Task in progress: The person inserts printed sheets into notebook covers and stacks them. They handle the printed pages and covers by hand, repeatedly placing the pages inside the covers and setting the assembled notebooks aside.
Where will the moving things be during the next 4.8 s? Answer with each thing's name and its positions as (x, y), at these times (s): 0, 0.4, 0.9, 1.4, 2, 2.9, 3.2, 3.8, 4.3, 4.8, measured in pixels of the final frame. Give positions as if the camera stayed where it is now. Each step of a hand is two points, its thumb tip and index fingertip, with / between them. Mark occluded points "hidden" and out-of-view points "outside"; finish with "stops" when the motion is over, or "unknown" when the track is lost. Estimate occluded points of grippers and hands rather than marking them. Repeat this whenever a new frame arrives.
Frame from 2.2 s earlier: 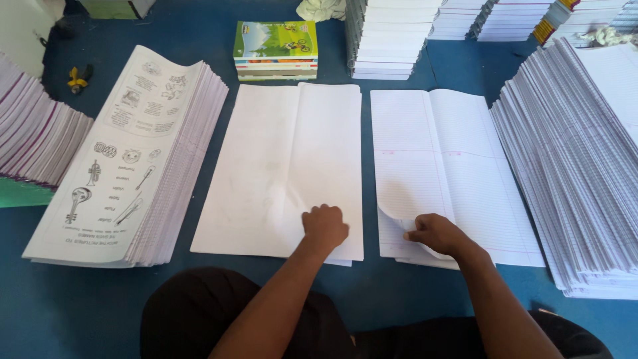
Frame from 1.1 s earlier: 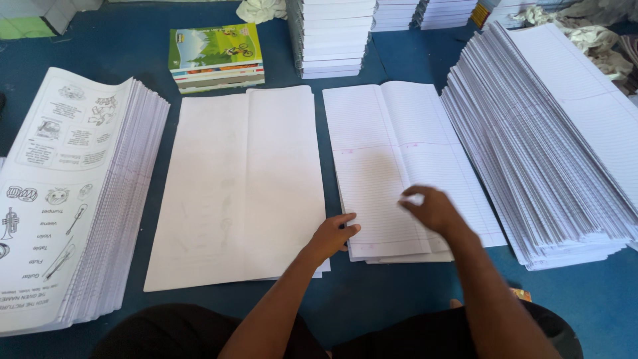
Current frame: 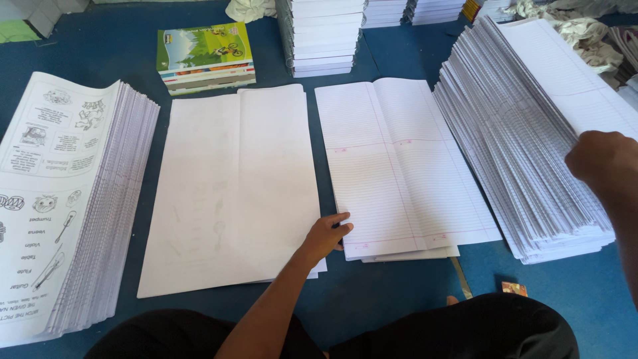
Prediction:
open ruled sheet: (400, 162) (399, 161) (401, 161) (397, 162) (382, 165) (366, 165) stops
folded bundle of ruled pages: (583, 98) (581, 95) (572, 98) (560, 101) (491, 111) (414, 161) (418, 160) (420, 161) stops
left hand: (352, 226)/(348, 215) (352, 225)/(347, 214) (353, 226)/(349, 215) (337, 222)/(337, 205) (319, 205)/(318, 184) (321, 210)/(320, 185) (322, 211)/(322, 186) (323, 211)/(322, 185) (334, 206)/(331, 180) (375, 201)/(372, 166)
right hand: (580, 152)/(587, 156) (580, 149)/(587, 150) (555, 148)/(572, 144) (568, 126)/(577, 130) (519, 79)/(529, 55) (445, 168)/(454, 158) (443, 168)/(451, 160) (444, 167)/(454, 160) (445, 171)/(453, 165) (442, 179)/(451, 178)

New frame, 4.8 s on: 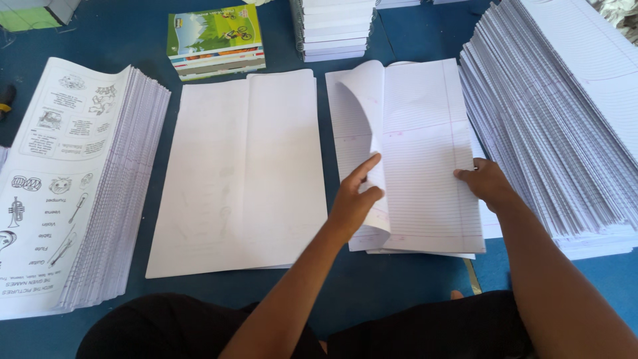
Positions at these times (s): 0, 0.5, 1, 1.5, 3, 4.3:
open ruled sheet: (377, 155) (407, 149) (404, 152) (407, 155) (416, 148) (350, 142)
folded bundle of ruled pages: (429, 156) (440, 166) hidden hidden hidden hidden
left hand: (382, 193)/(380, 156) (432, 215)/(429, 179) (446, 236)/(434, 185) (356, 205)/(351, 194) (384, 204)/(383, 204) (195, 203)/(191, 205)
right hand: (456, 171)/(465, 170) (450, 161)/(446, 175) (433, 172)/(439, 185) (438, 186)/(448, 179) (442, 166)/(447, 175) (373, 176)/(377, 163)

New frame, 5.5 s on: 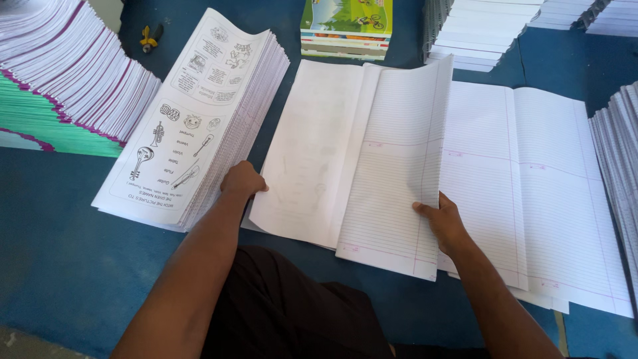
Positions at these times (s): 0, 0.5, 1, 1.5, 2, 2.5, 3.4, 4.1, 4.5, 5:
open ruled sheet: (397, 165) (398, 167) (398, 168) (398, 171) (398, 169) (395, 162) (395, 159) (407, 239) (406, 242) hidden
white sheet printed with instrument pictures: (337, 157) (338, 157) (339, 157) (340, 158) (340, 157) (343, 159) (357, 147) (391, 148) (391, 153) (390, 155)
left hand: (265, 187)/(251, 179) (264, 182)/(253, 174) (260, 174)/(257, 170) (269, 179)/(265, 183) (273, 185)/(263, 176) (294, 168)/(282, 172) (359, 168)/(346, 171) (412, 191)/(407, 193) (413, 200)/(404, 204) (397, 185)/(403, 191)
right hand: (416, 205)/(421, 197) (416, 206)/(421, 198) (415, 206)/(421, 197) (415, 208)/(422, 200) (416, 207)/(423, 200) (415, 198)/(422, 189) (406, 195)/(411, 187) (406, 196)/(409, 188) (423, 180)/(410, 188) (410, 184)/(407, 191)

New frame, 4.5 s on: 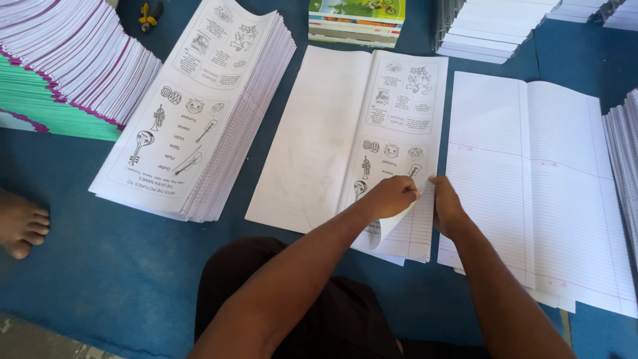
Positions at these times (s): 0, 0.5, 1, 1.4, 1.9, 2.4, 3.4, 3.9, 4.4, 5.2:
white sheet printed with instrument pictures: (397, 146) (396, 148) (392, 151) (396, 151) (399, 150) (404, 143) (412, 147) (429, 121) (470, 89) (500, 77)
left hand: (420, 194)/(411, 198) (404, 178)/(410, 185) (349, 175)/(342, 175) (350, 176)/(346, 177) (368, 175)/(365, 179) (376, 165)/(377, 169) (375, 168)/(374, 174) (381, 146)/(385, 145) (400, 123)/(406, 114) (402, 126)/(404, 120)
right hand: (431, 174)/(416, 182) (417, 178)/(413, 185) (411, 187)/(413, 190) (415, 187)/(413, 191) (420, 183)/(414, 190) (438, 166)/(436, 174) (437, 177)/(439, 167) (452, 176)/(451, 167) (484, 150)/(497, 130) (517, 124)/(536, 102)

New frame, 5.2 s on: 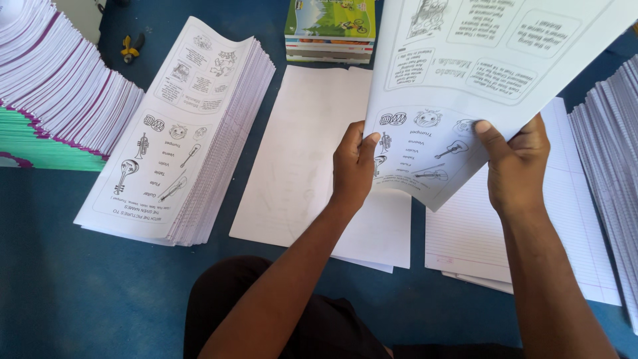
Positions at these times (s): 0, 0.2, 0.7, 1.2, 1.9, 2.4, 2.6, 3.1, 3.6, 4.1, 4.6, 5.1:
white sheet printed with instrument pictures: (459, 85) (460, 90) (466, 97) (461, 96) (460, 94) (465, 94) (468, 94) (415, 81) (348, 79) (229, 82) (181, 107) (185, 118)
left hand: (376, 134)/(378, 129) (375, 140)/(374, 126) (383, 151)/(388, 149) (381, 150)/(387, 144) (377, 156)/(382, 150) (378, 160)/(382, 159) (378, 160)/(382, 162) (365, 146)/(368, 145) (298, 111)/(299, 117) (173, 102)/(173, 102) (115, 130)/(121, 128) (124, 139)/(123, 135)
right hand: (477, 126)/(492, 104) (473, 132)/(484, 108) (469, 140)/(478, 122) (464, 139)/(472, 120) (458, 148)/(463, 133) (450, 161)/(453, 151) (450, 166)/(450, 155) (443, 157)/(443, 156) (367, 139)/(366, 136) (237, 132)/(243, 128) (172, 156)/(189, 152) (171, 163)/(193, 157)

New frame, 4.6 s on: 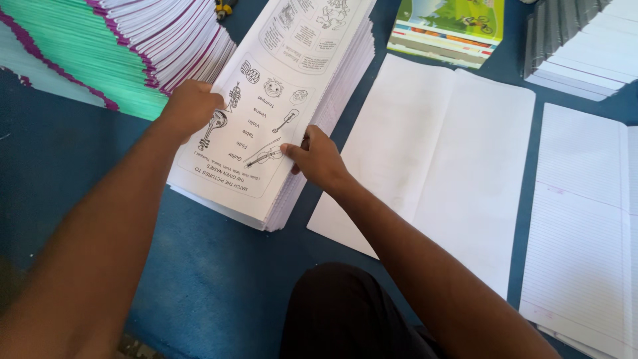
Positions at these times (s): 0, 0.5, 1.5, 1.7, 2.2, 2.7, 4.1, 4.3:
white sheet printed with instrument pictures: (279, 88) (278, 100) (276, 98) (278, 96) (277, 103) stops
left hand: (223, 104)/(227, 102) (226, 114)/(222, 108) (286, 112)/(274, 85) (350, 122)/(345, 100) (477, 205)/(468, 191) (509, 271)/(503, 260) (507, 277)/(497, 265) (509, 278)/(499, 266)
right hand: (283, 147)/(297, 144) (278, 154)/(298, 150) (384, 137)/(395, 133) (435, 160)/(440, 156) (559, 249)/(560, 245) (565, 333)/(575, 308) (577, 323)/(586, 321) (580, 322)/(600, 331)

